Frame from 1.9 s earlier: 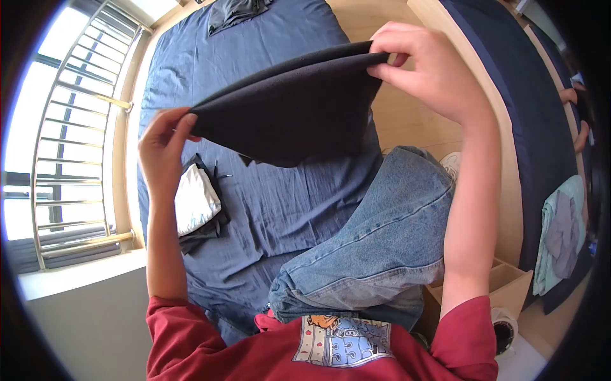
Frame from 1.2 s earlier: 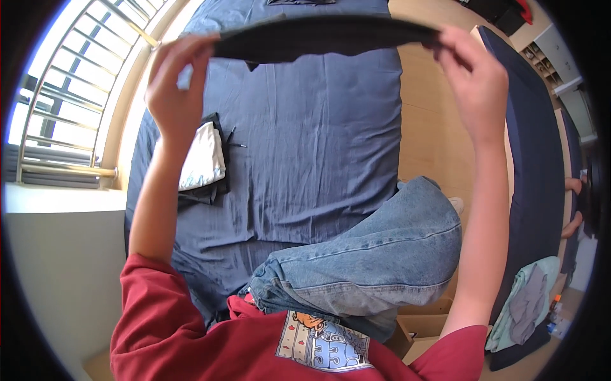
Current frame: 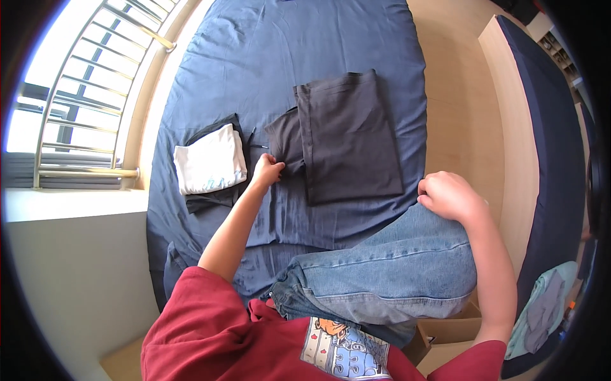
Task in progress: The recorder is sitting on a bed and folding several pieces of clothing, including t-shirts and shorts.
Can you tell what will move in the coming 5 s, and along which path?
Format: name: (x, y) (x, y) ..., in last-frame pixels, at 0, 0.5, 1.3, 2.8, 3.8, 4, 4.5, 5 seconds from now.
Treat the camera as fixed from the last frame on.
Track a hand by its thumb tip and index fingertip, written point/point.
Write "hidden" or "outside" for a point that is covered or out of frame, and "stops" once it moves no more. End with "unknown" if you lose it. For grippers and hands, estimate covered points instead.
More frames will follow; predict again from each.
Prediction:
dark gray t-shirt: (344, 140) (341, 139) (341, 139) (339, 139) (374, 107) stops
white t-shirt with blue lettering: (210, 161) (210, 161) (210, 161) (210, 161) (210, 161) (210, 161) (202, 163) (191, 135)
left hand: (285, 162)/(276, 164) (264, 131)/(253, 127) (278, 109)/(275, 113) (264, 129)/(255, 125) (333, 204)/(341, 186) (320, 228)/(323, 220) (245, 154)/(228, 158) (175, 134)/(180, 145)
right hand: (425, 199)/(427, 197) (425, 197)/(429, 198) (423, 196)/(424, 189) (421, 194)/(422, 187) (424, 191)/(425, 186) (424, 192)/(426, 186) (429, 192)/(427, 184) (418, 183)/(420, 174)

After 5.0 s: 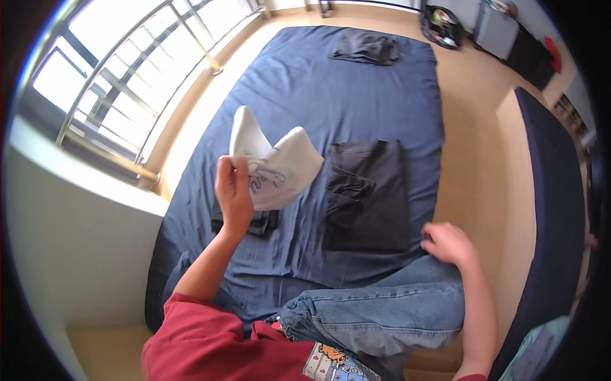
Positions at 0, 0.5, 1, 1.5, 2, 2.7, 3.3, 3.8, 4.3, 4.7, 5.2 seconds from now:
white t-shirt with blue lettering: (273, 167) (398, 163) (367, 208) (359, 203) (355, 199) (355, 196) (355, 196) (357, 198) stops
left hand: (244, 160)/(244, 170) (355, 138)/(362, 139) (315, 167)/(312, 148) (336, 212)/(333, 212) (335, 210)/(333, 210) (334, 210)/(331, 211) (334, 210)/(330, 212) (336, 211)/(332, 213) stops
right hand: (426, 242)/(428, 235) (399, 180)/(408, 162) (410, 183)/(413, 175) outside outside outside outside outside outside outside outside

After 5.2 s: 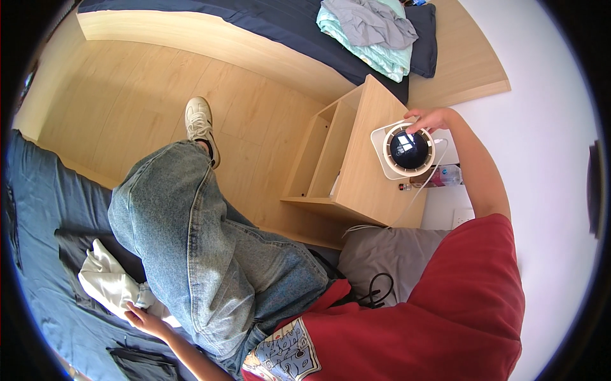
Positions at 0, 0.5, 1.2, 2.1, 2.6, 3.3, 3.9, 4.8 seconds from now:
white t-shirt with blue lettering: (112, 281) (113, 279) (130, 294) (105, 296) (78, 323) (89, 343) (56, 325) (44, 296)
left hand: (127, 304)/(131, 301) (129, 301)/(131, 299) (121, 315)/(120, 309) (94, 322)/(93, 323) unknown
right hand: (408, 133)/(406, 118) (396, 107)/(400, 96) (62, 267)/(57, 255) (73, 284)/(69, 280) unknown

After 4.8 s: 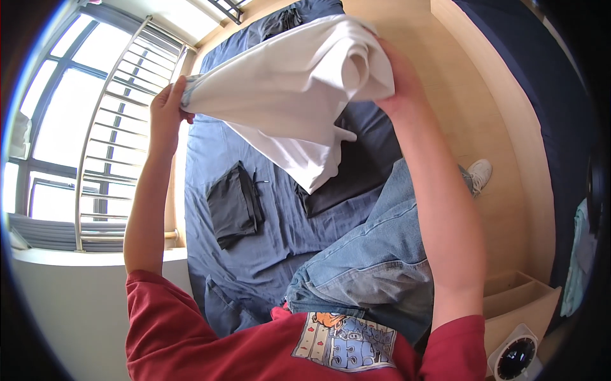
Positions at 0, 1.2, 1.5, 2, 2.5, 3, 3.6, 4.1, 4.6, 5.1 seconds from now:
white t-shirt with blue lettering: (294, 95) (317, 158) (312, 162) (312, 163) (294, 153) (264, 122) (262, 136) (260, 132) (300, 146) (312, 153)
left hand: (180, 78)/(191, 90) (265, 217)/(274, 213) (276, 171)/(272, 167) (289, 132)/(267, 112) (203, 78)/(209, 81) (138, 91)/(153, 94) (150, 89)/(167, 88) (139, 94)/(145, 101) (220, 165)/(214, 160) (306, 145)/(300, 145)
right hand: (373, 37)/(352, 33) (375, 126)/(371, 121) (367, 134)/(361, 133) (364, 152)/(358, 149) (347, 151)/(356, 140) (370, 83)/(370, 85) (324, 147)/(315, 137) (343, 126)/(342, 120) (331, 106)/(332, 95) (324, 114)/(327, 105)

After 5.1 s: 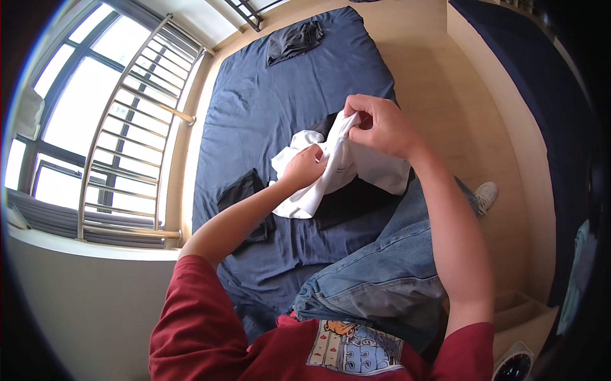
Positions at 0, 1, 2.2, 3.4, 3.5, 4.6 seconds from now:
white t-shirt with blue lettering: (332, 167) (335, 152) (310, 152) (240, 59) (235, 59) (223, 48)
left hand: (326, 158)/(319, 158) (262, 157)/(259, 144) (205, 126)/(211, 127) (104, 80)/(109, 78) (99, 77)/(104, 76) (106, 62)/(108, 65)
right hand: (352, 130)/(355, 122) (388, 86)/(392, 79) (349, 116)/(357, 109) outside unknown

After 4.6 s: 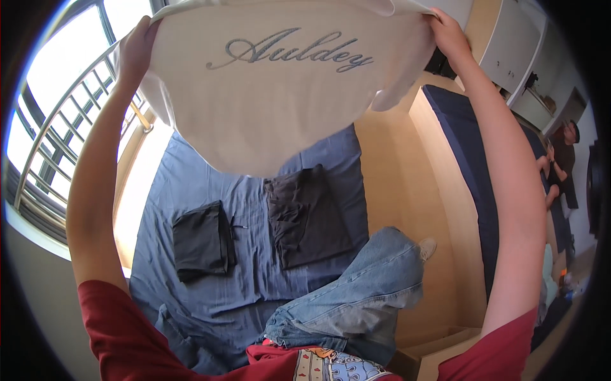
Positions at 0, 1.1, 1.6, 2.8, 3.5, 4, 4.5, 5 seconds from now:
white t-shirt with blue lettering: (279, 86) (297, 214) (300, 218) (297, 228) (297, 224) (298, 213) (296, 155) (309, 143)
left hand: (158, 22)/(153, 26) (244, 273)/(236, 277) (248, 283)/(246, 279) (236, 243)/(242, 245) (224, 235)/(231, 235) (193, 214)/(208, 209) (165, 115)/(172, 118) (175, 83)/(182, 91)
right hand: (429, 14)/(422, 11) (396, 223)/(396, 224) (400, 238)/(395, 237) (350, 213)/(356, 214) (362, 192)/(359, 194) (377, 166)/(370, 167) (418, 93)/(417, 96) (440, 91)/(431, 88)

